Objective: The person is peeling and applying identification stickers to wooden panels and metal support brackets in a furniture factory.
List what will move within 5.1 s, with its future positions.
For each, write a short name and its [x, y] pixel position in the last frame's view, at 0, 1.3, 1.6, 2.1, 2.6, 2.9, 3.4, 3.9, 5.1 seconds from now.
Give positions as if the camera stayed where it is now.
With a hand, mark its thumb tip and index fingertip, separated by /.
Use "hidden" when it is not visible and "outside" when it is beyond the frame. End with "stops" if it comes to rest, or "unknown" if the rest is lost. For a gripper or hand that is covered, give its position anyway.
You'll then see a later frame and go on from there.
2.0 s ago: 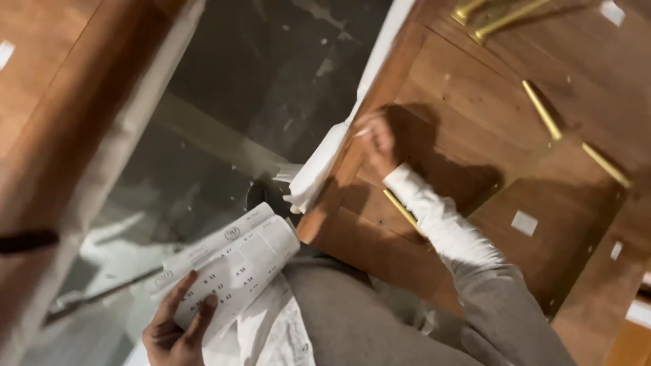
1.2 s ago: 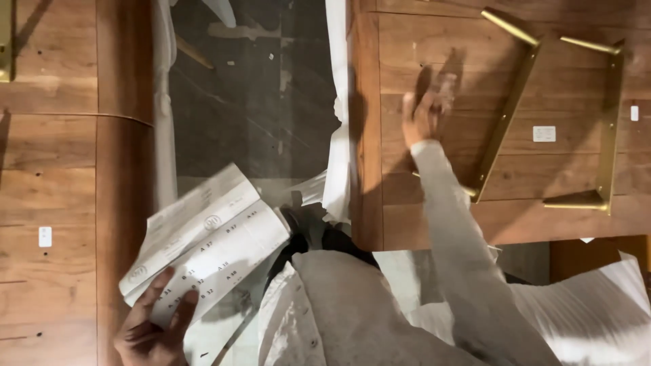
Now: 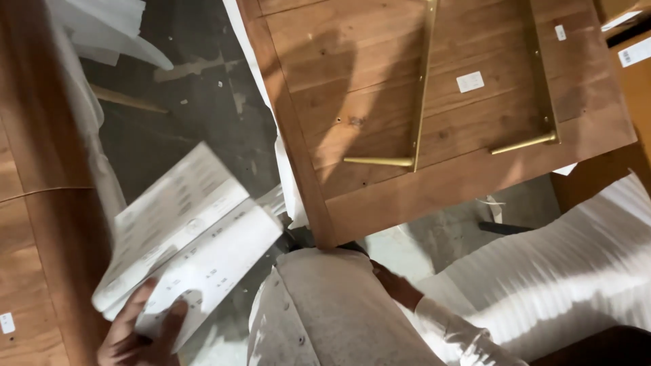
white sheet of numbered stickers: [188, 244] [291, 253] [286, 257] [318, 270] [277, 269] [268, 258] [246, 243] [270, 239] [273, 253]
small white label sticker: hidden hidden hidden hidden [395, 189] [390, 132] [394, 124] [390, 118] [395, 124]
left hand: [185, 314]/[165, 291] [296, 339]/[310, 336] [289, 346]/[305, 344] [289, 326]/[302, 319] [262, 305]/[256, 290] [256, 299]/[248, 284] [240, 286]/[229, 268] [259, 277]/[251, 260] [259, 294]/[248, 277]
right hand: [370, 260]/[363, 240] [391, 287]/[382, 257] [384, 288]/[379, 264] [385, 277]/[386, 268] [403, 176]/[401, 168] [393, 124]/[385, 110] [397, 123]/[388, 103] [394, 121]/[402, 119] [399, 205]/[403, 206]

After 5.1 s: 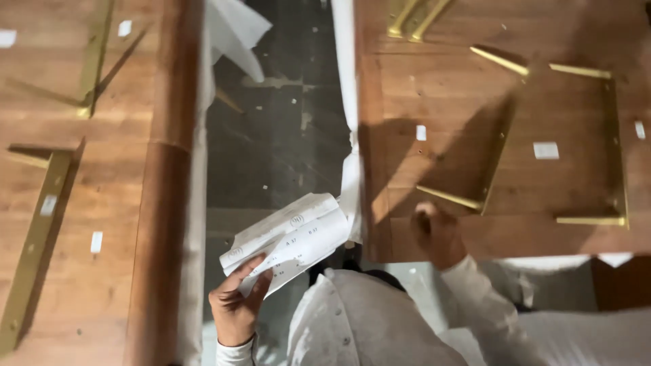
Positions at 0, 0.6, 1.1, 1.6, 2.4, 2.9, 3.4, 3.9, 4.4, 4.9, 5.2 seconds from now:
white sheet of numbered stickers: [287, 240] [331, 203] [537, 231] [514, 228] [508, 263] [496, 271] [490, 309] [481, 320] [531, 244] [619, 74] outside
left hand: [267, 276]/[260, 258] [302, 263]/[289, 235] [477, 258]/[486, 209] [477, 232]/[485, 198] [485, 257]/[489, 222] [469, 293]/[452, 220] [467, 327]/[432, 241] [465, 334]/[455, 268] [492, 258]/[476, 193] [584, 96]/[532, 41] [620, 29]/[542, 2]
right hand: [417, 218]/[420, 219] [425, 303]/[427, 296] [581, 330]/[612, 288] [567, 277]/[611, 254] [564, 298]/[590, 275] [502, 315]/[531, 296] [498, 352]/[524, 333] outside/[528, 334] [559, 286]/[589, 249] outside outside

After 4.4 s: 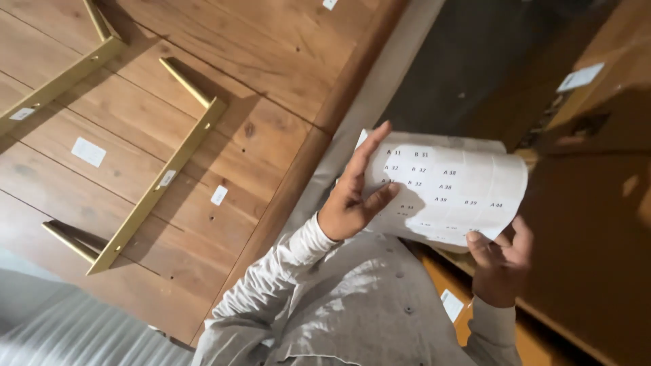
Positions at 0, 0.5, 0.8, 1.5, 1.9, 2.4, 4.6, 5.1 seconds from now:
white sheet of numbered stickers: [444, 188] [544, 45] outside [499, 28] [453, 135] [453, 157] [366, 173] [379, 130]
left hand: [398, 188]/[386, 128] [500, 58]/[456, 4] [541, 2]/outside [516, 91]/[466, 74] [497, 171]/[456, 190] [509, 184]/[468, 216] [402, 205]/[372, 217] [408, 157]/[370, 176]
right hand: [472, 233]/[507, 207] [583, 87]/[605, 50] outside outside outside outside outside outside

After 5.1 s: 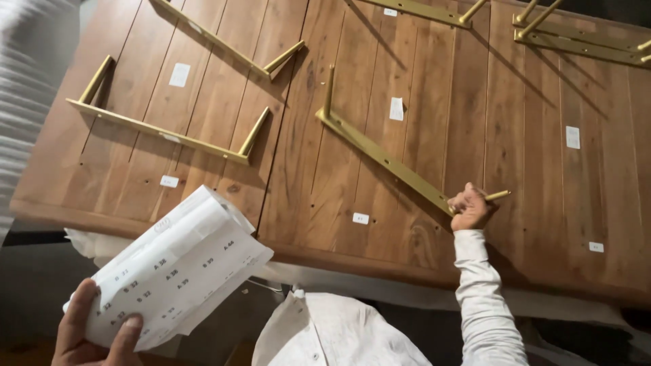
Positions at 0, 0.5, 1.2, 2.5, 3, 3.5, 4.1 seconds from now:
white sheet of numbered stickers: [171, 269] [160, 278] [172, 265] [194, 272] [194, 269] [196, 267] [202, 264]
brass two-legged support bracket: [387, 163] [367, 161] [364, 146] [340, 161] stops
left hand: [136, 315]/[97, 283] [131, 329]/[86, 298] [144, 319]/[98, 287] [169, 321]/[136, 283] [168, 319]/[137, 281] [172, 315]/[143, 277] [177, 313]/[149, 274]
right hand: [471, 183]/[471, 199] [455, 124]/[465, 140] [446, 116]/[457, 115] [369, 150]/[373, 137] [372, 151]/[372, 139] [372, 153]/[372, 140] [365, 148]/[369, 147]

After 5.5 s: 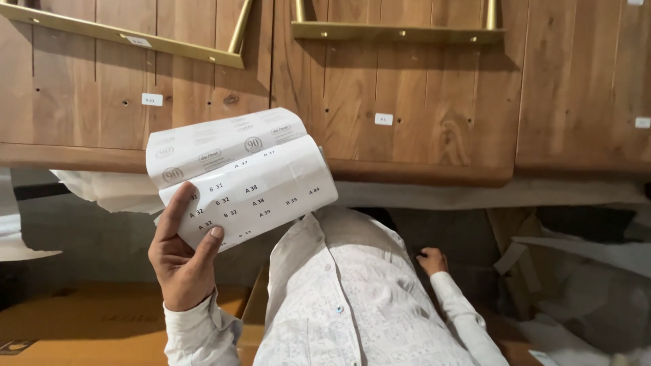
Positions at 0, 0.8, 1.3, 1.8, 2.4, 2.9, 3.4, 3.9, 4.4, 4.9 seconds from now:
white sheet of numbered stickers: [242, 178] [243, 183] [237, 179] [236, 182] [237, 171] [240, 171] [256, 168] [263, 178] [250, 187] [237, 197]
small white label sticker: [384, 119] [384, 119] [384, 119] [380, 115] [393, 107] [385, 121] hidden hidden hidden hidden
left hand: [222, 231]/[189, 189] [223, 244]/[193, 203] [219, 235]/[189, 194] [217, 239]/[188, 197] [220, 233]/[192, 193] [224, 240]/[197, 198] [233, 229]/[207, 185] [239, 237]/[214, 191] [235, 250]/[203, 212] [231, 262]/[194, 229]
right hand: [417, 255]/[420, 250] [398, 111]/[402, 104] [403, 111]/[403, 111] [397, 112]/[400, 107] [421, 163]/[425, 160] [385, 125]/[390, 128] [422, 256]/[424, 254] [405, 244]/[410, 243] [408, 223]/[417, 227] [304, 119]/[315, 68]

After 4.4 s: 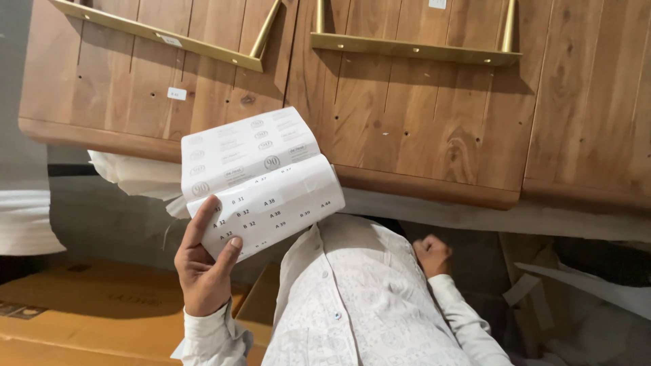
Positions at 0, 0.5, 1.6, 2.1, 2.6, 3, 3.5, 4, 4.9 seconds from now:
white sheet of numbered stickers: [262, 183] [248, 191] [276, 168] [285, 162] [291, 158] [292, 164] [295, 162] [295, 166] [254, 162]
small white label sticker: hidden hidden hidden hidden hidden hidden [307, 184] [311, 183] [396, 129]
left hand: [241, 241]/[215, 201] [235, 253]/[205, 217] [257, 220]/[229, 177] [282, 208]/[255, 168] [293, 218]/[285, 178] [295, 222]/[291, 181] [296, 224]/[292, 179] [296, 226]/[300, 187] [255, 229]/[234, 190]
right hand: [416, 242]/[425, 248] [322, 126]/[338, 79] [343, 158]/[342, 126] [342, 170]/[338, 165] [312, 190]/[303, 174] [312, 196]/[305, 179] [315, 197]/[315, 186] [316, 200]/[313, 183] [402, 127]/[405, 128]

